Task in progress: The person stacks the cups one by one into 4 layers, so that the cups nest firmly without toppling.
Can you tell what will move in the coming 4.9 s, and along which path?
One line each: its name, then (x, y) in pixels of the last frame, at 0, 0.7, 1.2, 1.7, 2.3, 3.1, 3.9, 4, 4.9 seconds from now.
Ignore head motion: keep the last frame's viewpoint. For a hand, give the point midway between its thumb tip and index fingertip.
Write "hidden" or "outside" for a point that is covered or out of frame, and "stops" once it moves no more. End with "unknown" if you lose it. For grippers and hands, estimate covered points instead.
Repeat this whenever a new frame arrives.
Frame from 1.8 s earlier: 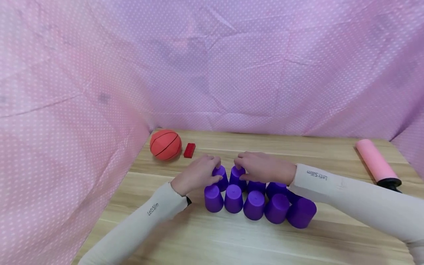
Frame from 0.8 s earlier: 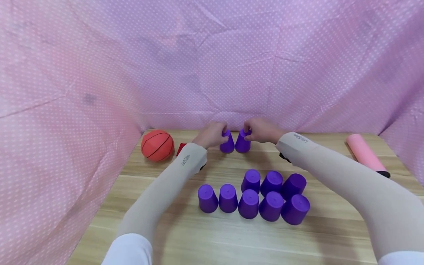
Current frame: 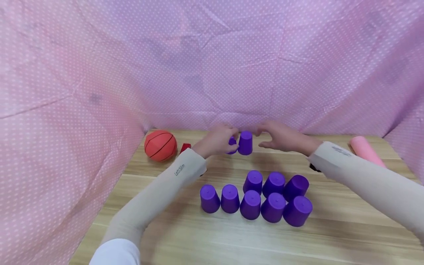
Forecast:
purple plastic cup: (253, 181) (256, 183) (256, 184) (254, 172) (264, 147) stops
purple plastic cup: (274, 183) (275, 185) (275, 185) (280, 173) (285, 148) (280, 145) (284, 146) stops
left hand: (236, 144) (255, 183) (254, 184) (252, 167) (266, 142) (265, 137) (224, 176) (219, 184) (209, 201)
right hand: (258, 142) (281, 184) (279, 186) (286, 170) (288, 144) (284, 141) (303, 176) (303, 180) (303, 191)

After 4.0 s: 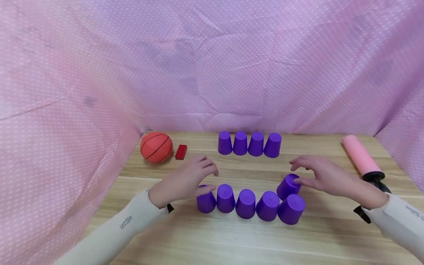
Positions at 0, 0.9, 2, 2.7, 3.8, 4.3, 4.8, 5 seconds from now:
purple plastic cup: (289, 186) (289, 187) (288, 174) (271, 129) stops
purple plastic cup: (206, 200) (205, 200) (204, 173) (229, 128) (234, 126) stops
left hand: (214, 183) (204, 200) (202, 170) (229, 120) (226, 120) (221, 164) (227, 194) (226, 197)
right hand: (295, 178) (296, 189) (293, 172) (272, 124) (272, 120) (259, 169) (248, 204) unknown

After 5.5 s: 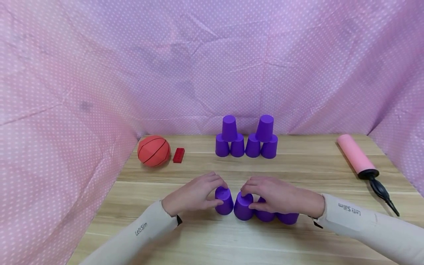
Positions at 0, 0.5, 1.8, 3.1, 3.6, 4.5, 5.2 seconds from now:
purple plastic cup: (224, 200) (224, 176) (231, 105) (237, 107) stops
purple plastic cup: (243, 206) (249, 175) (246, 128) stops
purple plastic cup: (266, 213) (266, 213) (266, 213) (266, 213) (266, 213) (268, 207) (254, 189)
purple plastic cup: (288, 217) (288, 217) (288, 217) (288, 217) (288, 217) (291, 210) (282, 196)
left hand: (224, 199) (222, 171) (231, 93) (234, 114) (251, 182) (269, 204) (256, 185)
right hand: (245, 204) (254, 173) (247, 121) (273, 130) (288, 198) (294, 210) (287, 193)

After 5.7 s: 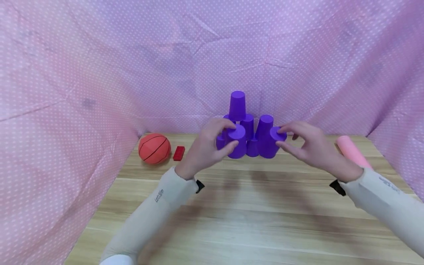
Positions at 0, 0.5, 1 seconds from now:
purple plastic cup: (237, 141) (238, 99) (245, 81)
purple plastic cup: (271, 143) (262, 108) (259, 105)
left hand: (235, 136) (236, 88) (244, 70)
right hand: (279, 140) (265, 100) (260, 96)

